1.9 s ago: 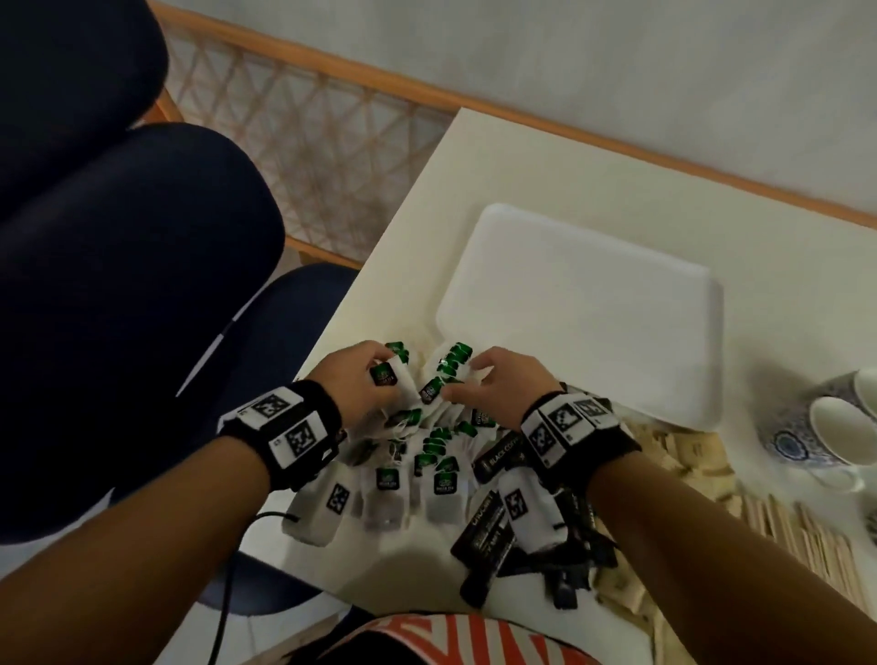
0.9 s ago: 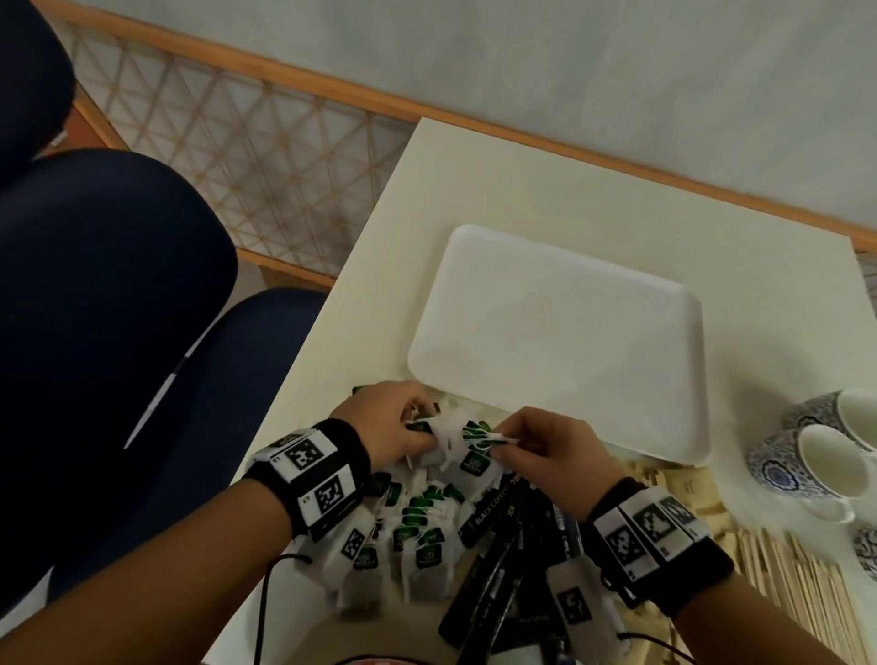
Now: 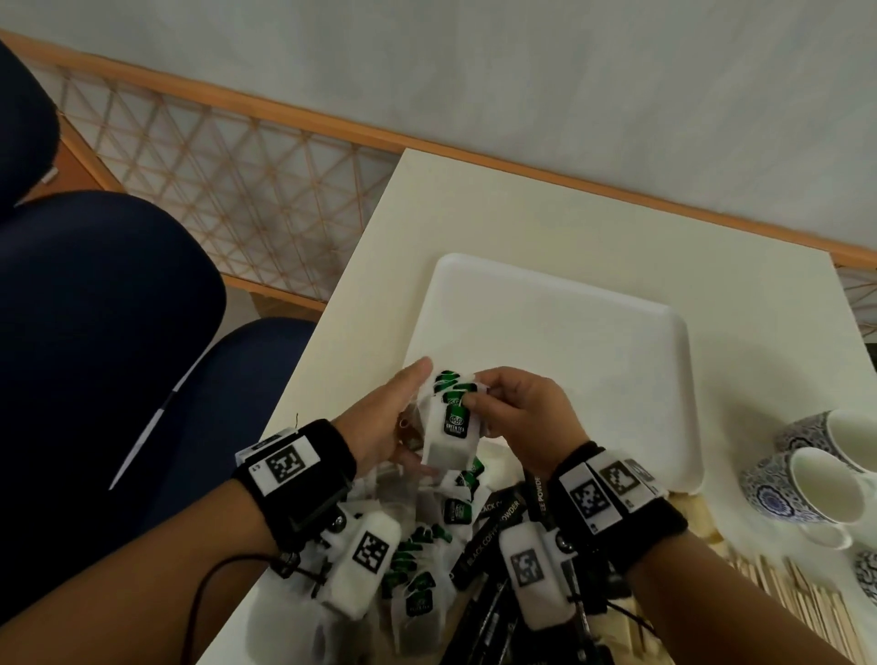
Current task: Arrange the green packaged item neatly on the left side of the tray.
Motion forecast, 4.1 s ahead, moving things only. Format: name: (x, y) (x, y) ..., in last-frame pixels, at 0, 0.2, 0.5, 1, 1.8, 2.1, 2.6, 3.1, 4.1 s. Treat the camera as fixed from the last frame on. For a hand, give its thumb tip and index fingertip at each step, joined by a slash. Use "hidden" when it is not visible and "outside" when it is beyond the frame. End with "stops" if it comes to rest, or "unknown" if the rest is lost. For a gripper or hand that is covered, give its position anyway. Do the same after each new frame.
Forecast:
bunch of green-tagged tea bags: (449, 418) (448, 400) (442, 364) (414, 312) (420, 289) (423, 288) (421, 283) (425, 281) (426, 275)
green-tagged tea bag: hidden hidden (480, 371) (494, 323) (460, 255) (460, 244) stops
green-tagged tea bag: hidden hidden hidden hidden hidden hidden (476, 281) (489, 266) (490, 243)
left hand: (441, 367)/(466, 402) (454, 405)/(458, 384) (459, 364)/(462, 354) (426, 315)/(427, 300) (433, 291)/(427, 285) (441, 293)/(435, 279) (440, 290)/(440, 273) (440, 285)/(438, 268) (448, 286)/(448, 267)
right hand: (467, 397)/(462, 393) (466, 376)/(464, 360) (466, 381)/(470, 348) (491, 317)/(484, 299) (469, 246)/(462, 234) (445, 262)/(450, 253) (476, 280)/(469, 265) (488, 260)/(487, 250) (466, 279)/(457, 264)

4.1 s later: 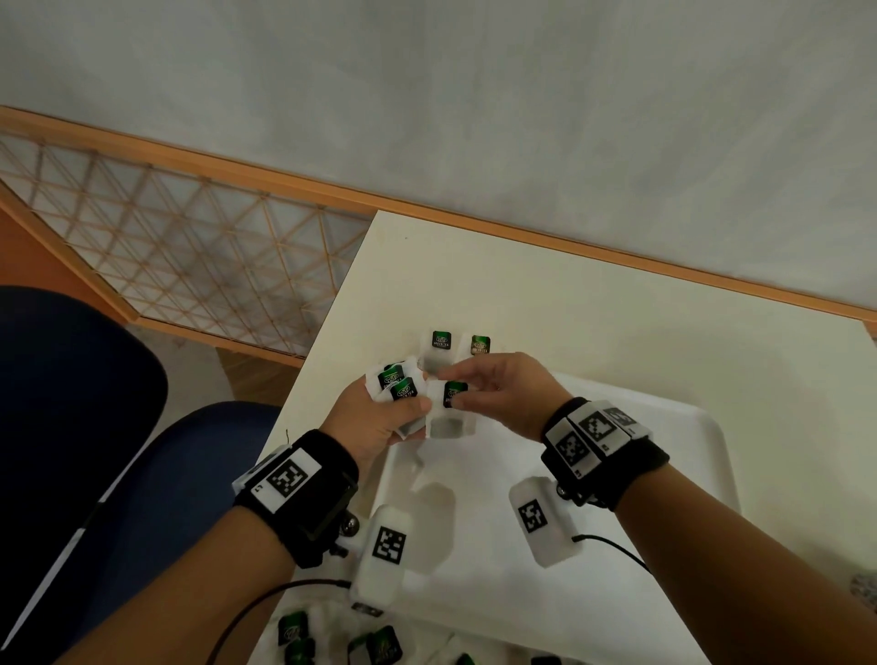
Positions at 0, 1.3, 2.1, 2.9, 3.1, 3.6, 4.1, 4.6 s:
bunch of green-tagged tea bags: (399, 392) (386, 395) (401, 402) (376, 402) (369, 402) (397, 411) (416, 422) (407, 418)
green-tagged tea bag: (451, 407) (432, 356) (432, 356) hidden hidden hidden hidden hidden
green-tagged tea bag: hidden (446, 390) (476, 364) hidden hidden hidden hidden hidden
green-tagged tea bag: hidden hidden hidden (368, 388) (359, 387) (391, 397) (406, 402) (475, 381)
left hand: (427, 404)/(426, 381) (417, 405)/(415, 395) (421, 411)/(424, 398) (391, 405)/(399, 396) (377, 409)/(392, 393) (405, 420)/(412, 418) (429, 425)/(433, 418) (403, 415)/(417, 396)
right hand: (450, 396)/(438, 375) (449, 372)/(438, 361) (482, 344)/(478, 333) (452, 352)/(442, 349) (444, 361)/(434, 359) (450, 346)/(442, 343) (413, 393)/(409, 384) (484, 367)/(472, 365)

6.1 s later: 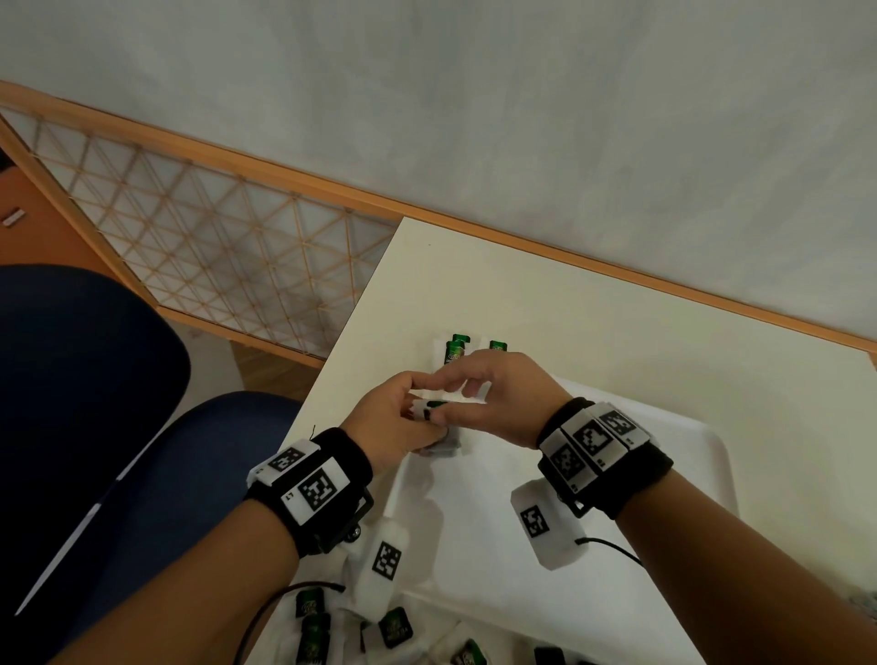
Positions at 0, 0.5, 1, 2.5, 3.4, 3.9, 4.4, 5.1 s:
bunch of green-tagged tea bags: (433, 422) (429, 431) (399, 399) hidden hidden hidden hidden hidden
green-tagged tea bag: (430, 411) (458, 373) (451, 380) (453, 369) (453, 369) hidden hidden hidden
green-tagged tea bag: hidden hidden hidden (434, 405) (450, 399) (453, 387) stops
left hand: (443, 425)/(446, 388) (423, 432)/(434, 407) (393, 401)/(393, 373) (424, 400)/(436, 372) (434, 403)/(435, 351) (446, 403)/(412, 350) (443, 388)/(421, 340) (415, 412)/(424, 384)
right hand: (430, 412)/(427, 389) (469, 354)/(463, 351) (463, 363)/(456, 362) (508, 370)/(494, 368) (453, 391)/(447, 386) (456, 370)/(445, 367) (494, 400)/(518, 359) (501, 428)/(498, 402)

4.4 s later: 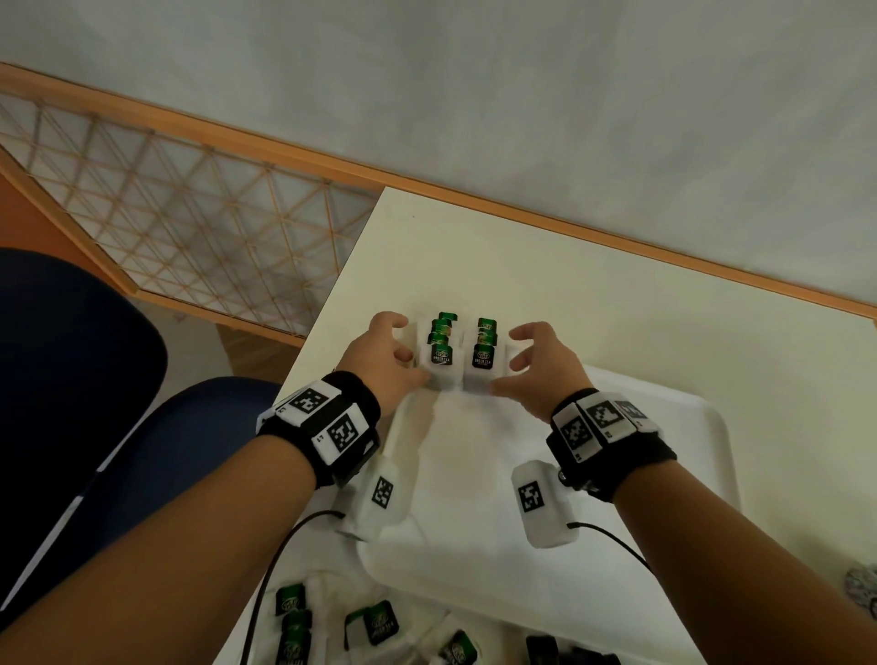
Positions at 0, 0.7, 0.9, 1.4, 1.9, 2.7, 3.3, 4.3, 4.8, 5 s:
bunch of green-tagged tea bags: hidden hidden hidden (293, 630) (315, 653) (344, 621) (276, 657) (377, 659) (394, 591) (390, 562)
left hand: (429, 370)/(404, 319) (397, 397)/(407, 367) (361, 527)/(363, 527) outside/(289, 574) outside/(313, 656) (361, 611)/(378, 581) (298, 659)/(299, 615) (392, 603)/(400, 586) (409, 603)/(416, 540) (407, 570)/(413, 511)
right hand: (483, 381)/(508, 337) (490, 411)/(486, 383) (454, 556)/(437, 559) (432, 654)/(432, 607) outside/(404, 655) outside outside (394, 660)/(402, 662) outside/(442, 514) (410, 627)/(439, 491)

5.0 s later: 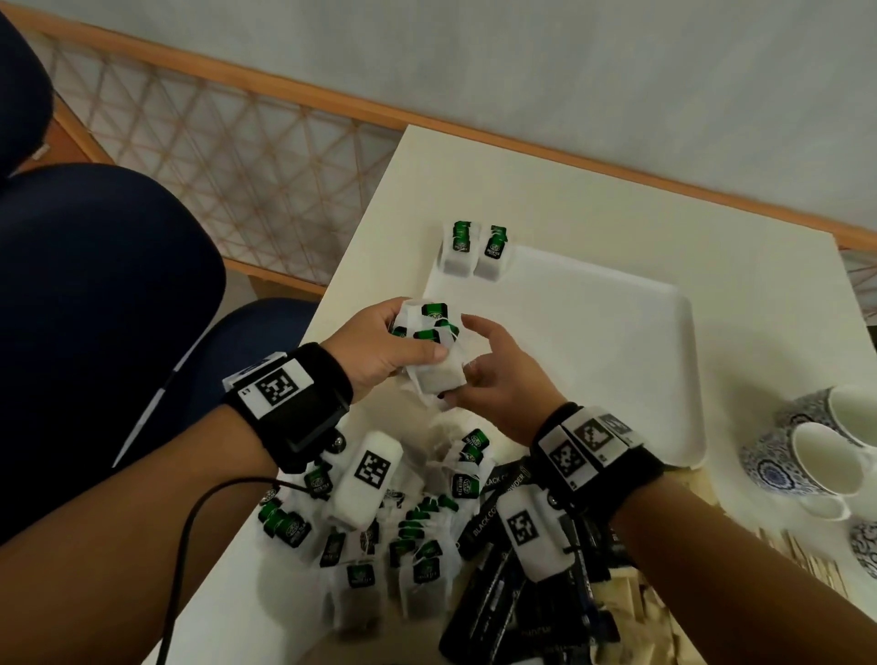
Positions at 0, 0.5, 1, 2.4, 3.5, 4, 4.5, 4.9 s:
bunch of green-tagged tea bags: (430, 348) (395, 297) (419, 266) (440, 271) (389, 245) (404, 257) (421, 259) (426, 265)
green-tagged tea bag: hidden (490, 359) (490, 273) (494, 234) hidden hidden hidden hidden
left hand: (442, 353)/(445, 316) (409, 302)/(405, 272) (427, 273)/(422, 245) (450, 288)/(449, 253) (400, 245)/(392, 222) (417, 255)/(412, 234) (441, 257)/(434, 242) (442, 257)/(436, 245)
right hand: (444, 396)/(462, 316) (493, 348)/(479, 353) (496, 267)/(493, 268) (451, 273)/(457, 255) (463, 252)/(452, 248) (468, 243)/(458, 237) (438, 238)/(439, 235) (451, 248)/(444, 237)

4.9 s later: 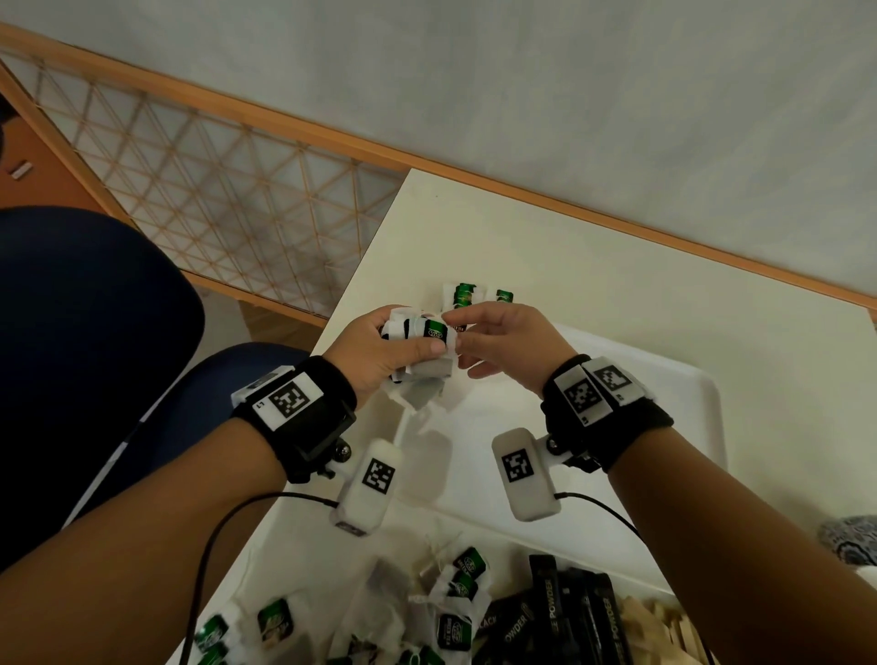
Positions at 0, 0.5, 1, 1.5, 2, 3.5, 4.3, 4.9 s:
bunch of green-tagged tea bags: (421, 350) (417, 354) (385, 335) (419, 347) (429, 353) (392, 343) (411, 354) (392, 339)
green-tagged tea bag: (436, 343) (461, 343) (495, 342) (497, 343) (494, 343) hidden hidden hidden
green-tagged tea bag: hidden hidden hidden hidden hidden hidden (464, 371) (489, 371)
left hand: (440, 343)/(434, 324) (443, 358)/(438, 327) (407, 331)/(400, 305) (439, 342)/(434, 317) (449, 349)/(443, 321) (411, 355)/(413, 314) (435, 371)/(435, 328) (420, 351)/(414, 312)
right hand: (451, 334)/(444, 321) (471, 330)/(462, 308) (509, 330)/(504, 325) (509, 327)/(506, 326) (499, 309)/(502, 302) (458, 320)/(459, 304) (456, 360)/(457, 352) (486, 363)/(479, 355)

